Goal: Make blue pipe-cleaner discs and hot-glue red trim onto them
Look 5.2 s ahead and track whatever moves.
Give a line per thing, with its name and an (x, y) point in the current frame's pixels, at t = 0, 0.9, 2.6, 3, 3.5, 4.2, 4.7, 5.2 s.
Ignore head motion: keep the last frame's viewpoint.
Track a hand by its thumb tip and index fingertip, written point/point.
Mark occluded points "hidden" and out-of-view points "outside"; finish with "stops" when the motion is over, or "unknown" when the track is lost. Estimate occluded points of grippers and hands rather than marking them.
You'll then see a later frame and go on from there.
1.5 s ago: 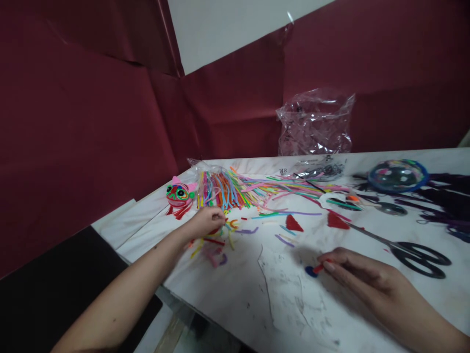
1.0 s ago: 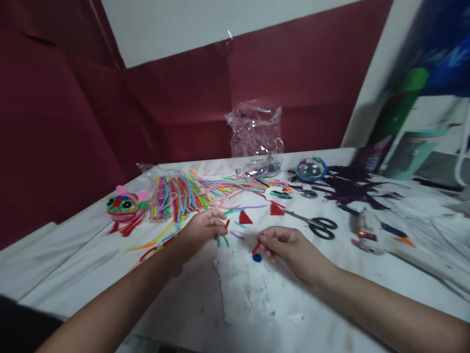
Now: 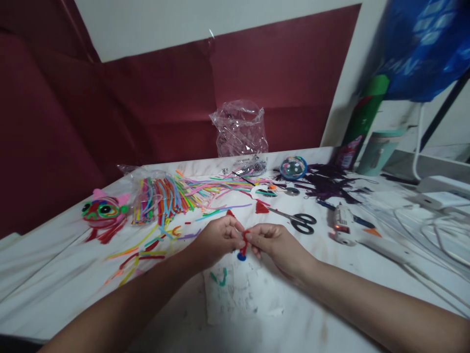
short red pipe-cleaner piece: (245, 245) (243, 255) (243, 257) (243, 257) (244, 258) (244, 258) (244, 256) (245, 252)
curved green pipe-cleaner scrap: (219, 278) (221, 277) (179, 253) stops
left hand: (247, 247)/(242, 235) (215, 287)/(215, 291) unknown
right hand: (243, 234)/(247, 244) (240, 243)/(249, 256) (240, 248)/(249, 262) (241, 248)/(248, 260) (241, 248)/(248, 259) (241, 249)/(251, 260) (242, 247)/(250, 259) (241, 240)/(248, 251)

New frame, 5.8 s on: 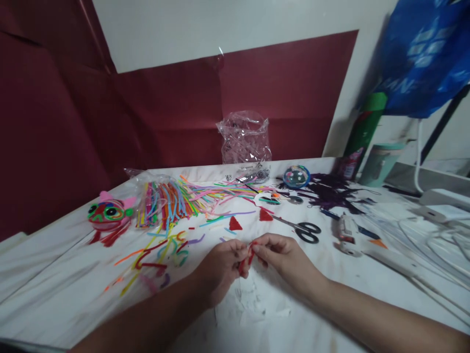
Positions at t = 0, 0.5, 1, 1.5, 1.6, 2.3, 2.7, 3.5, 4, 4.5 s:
short red pipe-cleaner piece: (250, 256) (252, 261) (257, 262) (255, 263) (255, 263) (252, 247) (253, 248) (251, 251) (253, 248) (250, 260)
red pipe-cleaner strip: (242, 266) (244, 269) (254, 267) (252, 269) (252, 269) hidden hidden (246, 250) (248, 240) (244, 245)
left hand: (251, 251)/(245, 260) (250, 253)/(245, 267) (252, 266)/(252, 270) (255, 263)/(256, 268) (255, 263)/(255, 269) (252, 255)/(252, 266) (252, 256)/(250, 265) (244, 249)/(253, 259) (256, 260)/(259, 271) (249, 257)/(253, 262)
right hand: (250, 246)/(252, 253) (249, 248)/(252, 254) (253, 245)/(256, 253) (252, 246)/(256, 255) (251, 245)/(255, 255) (253, 252)/(247, 244) (249, 250)/(251, 248) (255, 239)/(258, 247) (262, 247)/(261, 250) (258, 268)/(250, 271)

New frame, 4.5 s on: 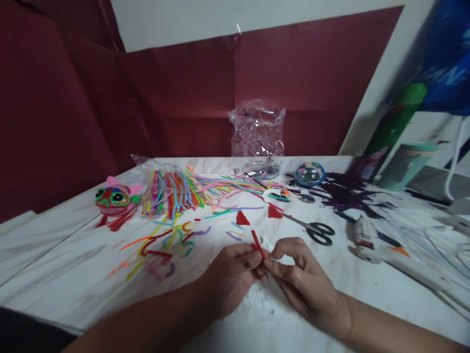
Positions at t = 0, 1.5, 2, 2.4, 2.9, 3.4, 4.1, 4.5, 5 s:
short red pipe-cleaner piece: (263, 257) (255, 254) (257, 259) (257, 258) (254, 253) (253, 254) (255, 262) (259, 270) (258, 269)
red pipe-cleaner strip: (256, 241) (251, 236) (252, 240) (254, 240) (252, 236) (251, 236) (258, 246) (264, 255) (263, 253)
black-handled scissors: (308, 227) (308, 227) (308, 227) (308, 227) (310, 225) (316, 221) (295, 257) (293, 271) (294, 270)
left hand: (263, 254)/(266, 260) (257, 246)/(256, 252) (259, 249)/(255, 259) (261, 249)/(255, 258) (256, 245)/(254, 254) (254, 245)/(254, 254) (259, 255)/(258, 263) (262, 266)/(262, 270) (260, 266)/(261, 270)
right hand: (270, 266)/(262, 269) (290, 232)/(288, 237) (268, 269)/(260, 271) (269, 272)/(259, 275) (315, 226)/(304, 225) (325, 231)/(311, 220) (300, 274)/(288, 264) (302, 288)/(286, 279) (308, 279)/(295, 283)

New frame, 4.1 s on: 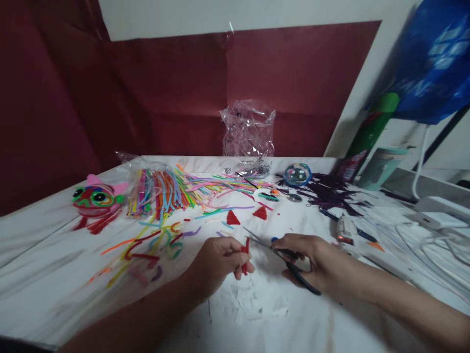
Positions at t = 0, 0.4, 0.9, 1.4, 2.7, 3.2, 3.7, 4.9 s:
short red pipe-cleaner piece: (245, 263) (248, 271) (247, 270) (242, 264) (242, 271) (231, 240) (231, 240) (247, 243)
red pipe-cleaner strip: (248, 246) (253, 255) (252, 254) (247, 246) (248, 254) hidden hidden hidden
black-handled scissors: (283, 256) (281, 270) (281, 269) (275, 262) (276, 272) (296, 221) (297, 235) (302, 235)
left hand: (248, 256)/(247, 264) (251, 267)/(251, 270) (249, 266)/(250, 271) (245, 259)/(246, 262) (248, 270)/(246, 273) (233, 231)/(228, 239) (233, 229)/(225, 238) (238, 246)/(237, 248)
right hand: (288, 273)/(276, 263) (289, 286)/(274, 278) (295, 278)/(283, 281) (284, 271)/(280, 276) (285, 286)/(278, 288) (298, 228)/(297, 225) (296, 227)/(292, 228) (246, 245)/(252, 250)

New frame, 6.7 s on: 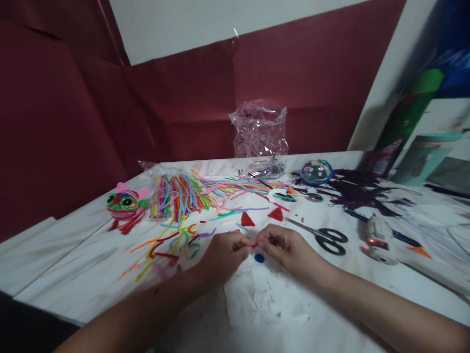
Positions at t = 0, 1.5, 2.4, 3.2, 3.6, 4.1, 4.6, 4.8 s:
short red pipe-cleaner piece: (254, 246) (267, 231) (266, 232) (267, 230) (268, 234) (265, 237) (262, 238) (262, 240)
left hand: (250, 250)/(253, 253) (223, 231)/(223, 236) (217, 221)/(218, 227) (205, 221)/(207, 223) unknown
right hand: (258, 243)/(260, 245) (267, 217)/(270, 227) (264, 219)/(269, 228) (265, 217)/(270, 226) (263, 224)/(268, 231) (261, 225)/(268, 234) (259, 228)/(267, 237) (258, 229)/(266, 239)

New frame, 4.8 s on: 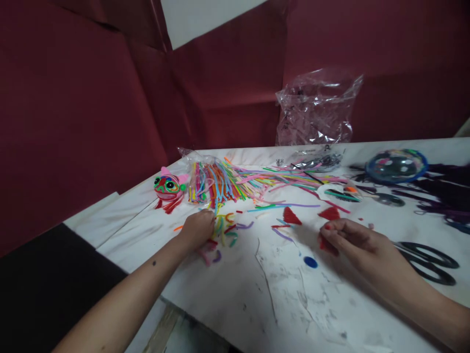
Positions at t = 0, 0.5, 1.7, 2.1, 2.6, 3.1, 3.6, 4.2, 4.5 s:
short red pipe-cleaner piece: (323, 241) (322, 243) (318, 250) (322, 253) (328, 257) (329, 251) (328, 254) (327, 257) (323, 236)
short light-blue pipe-cleaner piece: hidden (213, 216) (318, 238) (320, 244) (325, 241) (325, 238) (322, 237) (319, 238) (277, 196)
left hand: (214, 221)/(214, 227) (213, 219)/(214, 214) (313, 246)/(309, 247) (317, 256)/(315, 256) (323, 255)/(323, 267) (318, 248)/(319, 262) (322, 249)/(321, 263) (319, 250)/(319, 266) (282, 209)/(281, 221)
right hand: (320, 228)/(328, 241) (318, 231)/(324, 242) (317, 237)/(315, 240) (322, 234)/(327, 246) (321, 236)/(334, 249) (327, 231)/(335, 247) (326, 234)/(331, 246) (321, 234)/(322, 246) (330, 223)/(331, 235)

